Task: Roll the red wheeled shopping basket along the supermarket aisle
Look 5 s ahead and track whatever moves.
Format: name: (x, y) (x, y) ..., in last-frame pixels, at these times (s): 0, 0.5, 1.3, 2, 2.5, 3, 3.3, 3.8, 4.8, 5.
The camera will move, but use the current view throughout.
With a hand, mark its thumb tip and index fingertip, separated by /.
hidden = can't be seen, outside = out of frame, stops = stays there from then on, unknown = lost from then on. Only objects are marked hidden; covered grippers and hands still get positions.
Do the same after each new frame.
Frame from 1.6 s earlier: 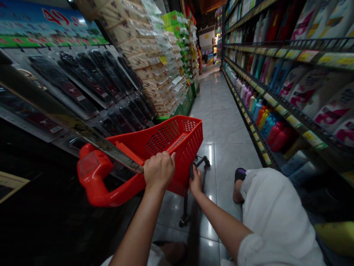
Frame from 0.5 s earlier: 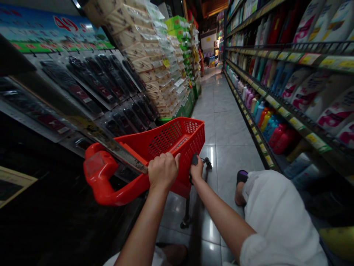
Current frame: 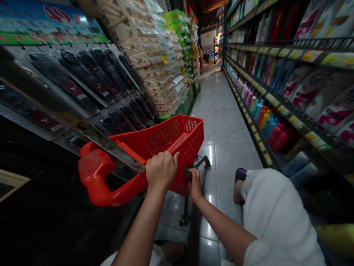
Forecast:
red wheeled shopping basket: (166, 148) (165, 149) (163, 150) (149, 171) (145, 180) (147, 170) (149, 162) (151, 160) stops
grey and yellow cleaning cloth: (189, 173) (185, 164) (182, 164) (168, 156) (168, 159) (173, 156) (193, 149) (175, 161) (178, 162) (176, 167)
left hand: (177, 153)/(167, 160) (175, 152)/(166, 159) (175, 157)/(173, 159) (96, 154)/(106, 146) (78, 156)/(115, 154) (89, 146)/(125, 149) (99, 139)/(130, 143) (109, 131)/(137, 137) (105, 130)/(135, 138) (104, 132)/(135, 139)
right hand: (190, 183)/(188, 171) (185, 173)/(184, 162) (184, 176)/(179, 163) (176, 166)/(163, 153) (174, 169)/(159, 155) (180, 169)/(169, 153) (193, 151)/(193, 138) (177, 168)/(169, 153) (179, 170)/(174, 156) (179, 176)/(170, 165)

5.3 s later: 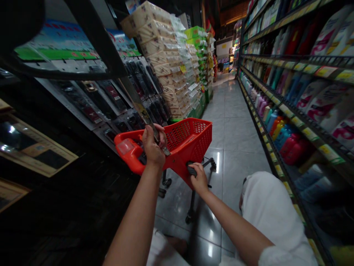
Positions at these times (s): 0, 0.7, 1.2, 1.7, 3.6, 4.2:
red wheeled shopping basket: (175, 147) (172, 148) (171, 144) (171, 143) (171, 144) (168, 147)
grey and yellow cleaning cloth: (192, 170) (182, 166) (185, 164) (179, 161) (186, 185) (179, 169)
left hand: (146, 123)/(162, 131) (147, 120)/(161, 128) (147, 116)/(161, 125) (145, 114)/(159, 124) (143, 123)/(156, 138) (141, 124)/(154, 139)
right hand: (195, 176)/(189, 165) (184, 175)/(176, 160) (185, 175)/(181, 159) (177, 171)/(176, 154) (187, 179)/(191, 166) (177, 180)/(172, 164)

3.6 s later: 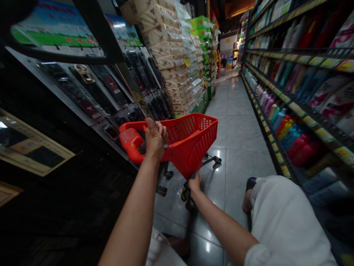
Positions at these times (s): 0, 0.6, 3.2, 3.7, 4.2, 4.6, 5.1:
grey and yellow cleaning cloth: (189, 185) (183, 169) hidden hidden (184, 176) (188, 165) (182, 162)
right hand: (190, 178)/(194, 165) (181, 180)/(176, 163) unknown

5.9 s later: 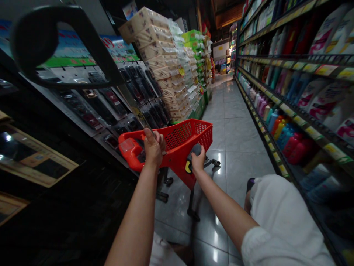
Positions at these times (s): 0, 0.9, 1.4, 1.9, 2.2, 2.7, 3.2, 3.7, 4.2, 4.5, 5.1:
red wheeled shopping basket: (175, 148) (173, 151) (174, 150) (176, 152) (179, 153) (177, 152) (175, 159) stops
grey and yellow cleaning cloth: (194, 154) (182, 155) (187, 150) (177, 157) (184, 153) (175, 140) (166, 134) (138, 60) (107, 9) (77, 56) (170, 130)
left hand: (145, 128)/(157, 143) (143, 128)/(157, 144) (144, 128)/(158, 143) (147, 130)/(160, 144) (157, 127)/(174, 137) (143, 131)/(163, 119) (144, 133)/(162, 120) (146, 132)/(166, 121) (148, 132)/(167, 122) (148, 131)/(169, 120) (150, 131)/(168, 125)
right hand: (193, 154)/(200, 146) (187, 165)/(176, 153) (187, 154)/(180, 142) (177, 159)/(168, 151) (183, 154)/(178, 144) (177, 148)/(162, 136) (171, 138)/(158, 129) (142, 78)/(122, 53) (110, 17)/outside (102, 87)/(43, 72) (175, 138)/(160, 134)

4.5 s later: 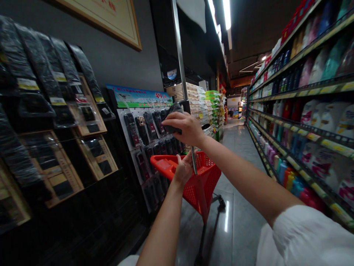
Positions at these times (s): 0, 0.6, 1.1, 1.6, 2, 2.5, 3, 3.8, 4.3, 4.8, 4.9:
red wheeled shopping basket: (194, 180) (193, 179) (191, 176) (190, 173) (191, 172) (194, 171) (194, 171) (194, 169) (198, 168) stops
grey and yellow cleaning cloth: (173, 120) (194, 156) (203, 180) (202, 187) (205, 188) (208, 183) (213, 182) (218, 182) (219, 169) (222, 180) (222, 180)
left hand: (179, 154)/(194, 150) (180, 154)/(193, 152) (179, 158)/(183, 164) (185, 167)/(185, 170) (186, 167)/(188, 169) (192, 167)/(194, 172) (189, 162)/(191, 162) (186, 161)/(185, 163) (195, 160)/(192, 163) (196, 161)/(196, 161) (202, 163)/(201, 161)
right hand: (176, 130)/(162, 125) (196, 162)/(187, 157) (205, 178)/(202, 166) (204, 184)/(205, 173) (206, 186)/(207, 174) (209, 183)/(205, 170) (215, 182)/(208, 170) (219, 179)/(219, 166) (212, 179)/(206, 165) (224, 178)/(223, 164) (224, 177)/(224, 164)

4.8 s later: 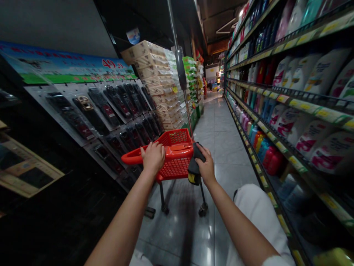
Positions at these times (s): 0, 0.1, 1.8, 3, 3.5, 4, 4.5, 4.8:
red wheeled shopping basket: (169, 154) (169, 154) (165, 157) (165, 158) (166, 158) (164, 159) (165, 161) (168, 161)
grey and yellow cleaning cloth: (196, 163) (196, 163) hidden (194, 174) (195, 180) (191, 165) (197, 152) (203, 146)
left hand: (166, 147)/(167, 146) (172, 148)/(173, 146) (187, 153)/(182, 154) (188, 156)/(183, 156) (188, 156)/(184, 156) (189, 155)/(184, 155) (189, 153)/(189, 153) (165, 152)/(168, 152)

